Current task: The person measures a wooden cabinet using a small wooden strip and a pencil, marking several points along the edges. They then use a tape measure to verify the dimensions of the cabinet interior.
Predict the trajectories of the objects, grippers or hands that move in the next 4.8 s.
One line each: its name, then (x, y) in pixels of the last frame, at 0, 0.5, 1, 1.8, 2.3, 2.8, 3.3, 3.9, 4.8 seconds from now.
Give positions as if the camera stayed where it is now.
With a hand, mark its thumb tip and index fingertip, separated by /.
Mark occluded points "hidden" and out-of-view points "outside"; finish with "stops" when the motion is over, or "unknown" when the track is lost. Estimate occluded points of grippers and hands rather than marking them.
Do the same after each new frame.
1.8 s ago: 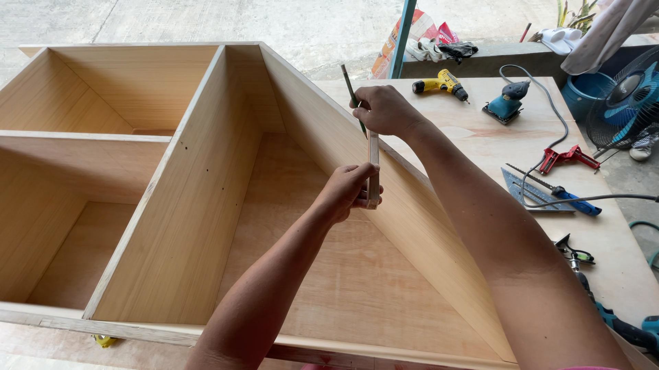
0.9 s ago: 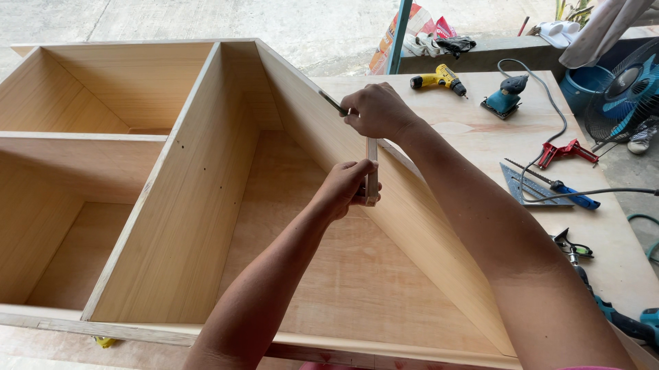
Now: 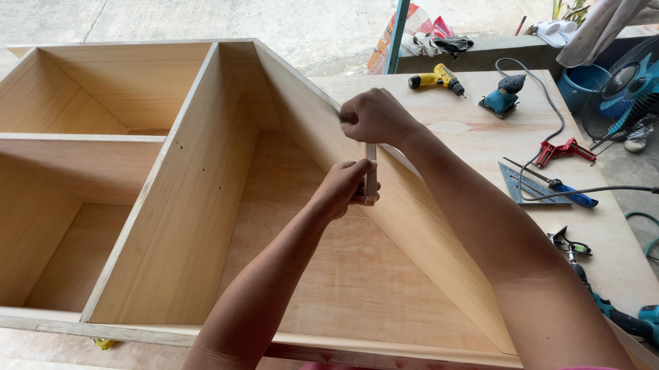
small wooden strip: (371, 153) (370, 150) (361, 129) (415, 230) (362, 231) (386, 209) (359, 230) (349, 241) (352, 237)
green pencil: (338, 113) (363, 86) (422, 118) (417, 215) (399, 227) (421, 210) (384, 242) (386, 244) (380, 245)
left hand: (378, 166)/(374, 174) (371, 166)/(370, 176) (369, 150)/(369, 157) (351, 266)/(342, 239) (342, 244)/(334, 238) (342, 215)/(347, 203) (356, 206)/(350, 201) (353, 214)/(353, 218) (349, 210)/(354, 212)
right hand: (349, 124)/(345, 123) (360, 101)/(359, 99) (395, 104)/(388, 112) (397, 220)/(397, 219) (379, 237)/(370, 222) (399, 219)/(396, 198) (367, 249)/(370, 225) (371, 243)/(367, 237) (365, 256)/(367, 243)

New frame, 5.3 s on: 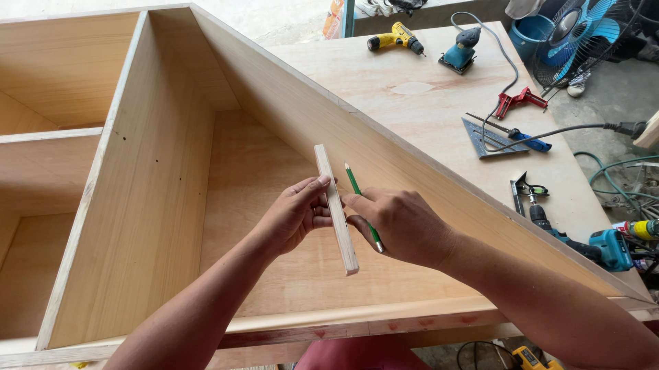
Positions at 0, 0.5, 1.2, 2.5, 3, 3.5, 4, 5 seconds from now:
small wooden strip: (337, 209) (328, 195) (319, 189) (339, 204) (341, 129) (343, 145) (342, 267) (367, 347)
green pencil: (364, 207) (360, 205) (381, 182) (386, 167) (402, 153) (398, 156) (377, 175) (383, 255)
left hand: (328, 178)/(337, 181) (315, 168)/(324, 170) (310, 166)/(317, 163) (337, 180)/(336, 189) (341, 104)/(343, 116) (341, 119)/(347, 134) (339, 234)/(343, 243) outside/(374, 361)
right hand: (350, 218)/(347, 204) (348, 214)/(338, 202) (367, 188)/(360, 180) (370, 176)/(365, 163) (387, 167)/(383, 150) (380, 166)/(373, 150) (346, 184)/(331, 177) (356, 269)/(346, 269)

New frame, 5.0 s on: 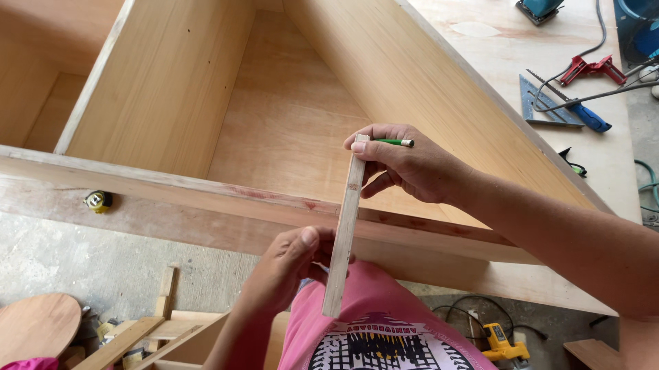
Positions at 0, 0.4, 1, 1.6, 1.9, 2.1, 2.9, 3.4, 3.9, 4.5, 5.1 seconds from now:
small wooden strip: (346, 224) (351, 234) (349, 234) (350, 235) (350, 235) (352, 235) (351, 239) (348, 235) (347, 236) (347, 235) (302, 223)
green pencil: (387, 142) (387, 157) (384, 162) (382, 163) (382, 163) (383, 162) (392, 121) (335, 146) (320, 164) (321, 164) (375, 123)
left hand: (312, 231)/(350, 243) (355, 245)/(362, 238) (351, 244)/(363, 232) (352, 246)/(363, 230) (353, 244)/(363, 232) (353, 244)/(365, 229) (354, 247)/(364, 235) (351, 244)/(361, 236) (350, 244)/(361, 236) (350, 246)/(361, 236) (304, 245)/(321, 217)
right hand: (355, 147)/(346, 151) (357, 164)/(356, 168) (358, 170)/(353, 176) (357, 171)/(352, 176) (358, 172)/(352, 174) (358, 171)/(353, 175) (374, 133)/(362, 101) (327, 176)/(321, 179) (324, 191)/(332, 186) (323, 187)/(326, 183) (345, 136)/(346, 143)

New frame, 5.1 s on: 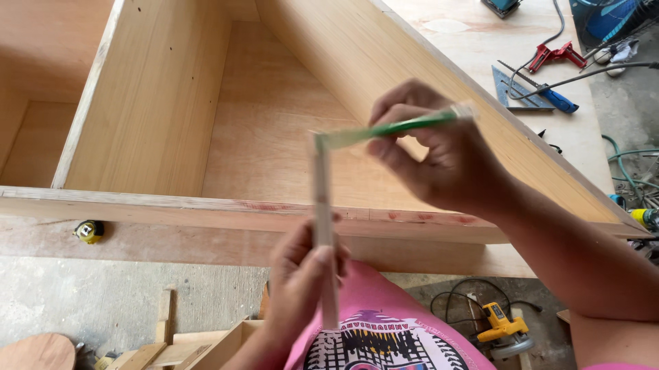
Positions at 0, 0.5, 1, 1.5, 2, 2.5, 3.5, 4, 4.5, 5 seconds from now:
small wooden strip: (324, 228) (311, 126) (318, 124) (298, 125) (300, 113) (336, 96) (426, 132) (413, 141) (408, 143) (406, 145)
green pencil: (396, 127) (384, 167) (359, 166) (323, 164) (317, 129) (369, 82) (464, 122) (450, 141) (445, 142) (443, 144)
left hand: (331, 249)/(340, 220) (317, 142)/(325, 128) (323, 141)/(313, 132) (314, 136)/(270, 110) (317, 131)/(272, 99) (336, 123)/(324, 81) (361, 205)/(357, 205) (356, 214)/(357, 207) stops
right hand: (369, 142)/(369, 148) (349, 163)/(335, 140) (369, 158)/(367, 160) (316, 167)/(311, 159) (316, 134)/(303, 109) (344, 114)/(347, 60) (428, 127)/(426, 102) (411, 142)/(418, 115) (408, 144)/(414, 118) (404, 148)/(409, 122)

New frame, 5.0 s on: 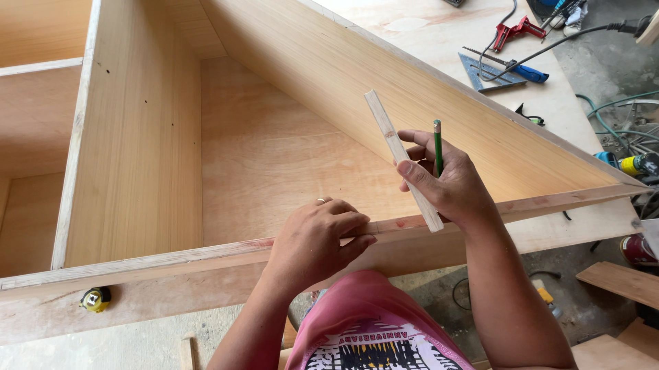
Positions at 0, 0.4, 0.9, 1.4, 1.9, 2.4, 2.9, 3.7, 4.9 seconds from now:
small wooden strip: (403, 160) (400, 164) (399, 170) (400, 170) (395, 173) (392, 174) (419, 158) outside (531, 256)
green pencil: (439, 153) (434, 158) (429, 162) (427, 161) (426, 163) (423, 166) (456, 165) outside (535, 258)
left hand: (368, 236)/(364, 235) (364, 241)/(344, 235) (374, 238)/(346, 240) (371, 229)/(358, 222) (360, 221)/(353, 219) (359, 215)/(350, 215) (395, 212)/(389, 201) (587, 255)/(614, 227) (572, 246)/(574, 239)
right hand: (402, 164)/(400, 136) (399, 170)/(395, 140) (396, 175)/(388, 147) (395, 175)/(388, 147) (399, 177)/(392, 146) (395, 179)/(387, 149) (421, 173)/(413, 139) outside/(649, 226) (518, 245)/(520, 254)

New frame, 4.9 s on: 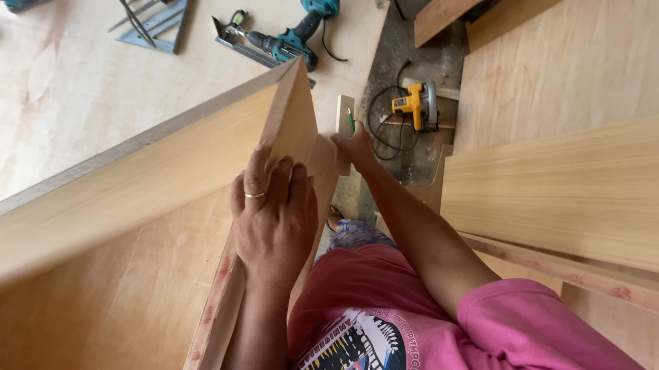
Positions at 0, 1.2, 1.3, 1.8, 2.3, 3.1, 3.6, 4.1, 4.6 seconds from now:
small wooden strip: (344, 134) (325, 133) stops
green pencil: (352, 123) (164, 228) (131, 284) outside outside outside outside outside outside
left hand: (304, 177)/(300, 169) (204, 298)/(164, 287) (172, 335)/(114, 332) outside outside outside outside outside outside
right hand: (332, 135)/(345, 130) (168, 236)/(152, 221) (143, 290)/(123, 281) outside outside outside outside outside outside

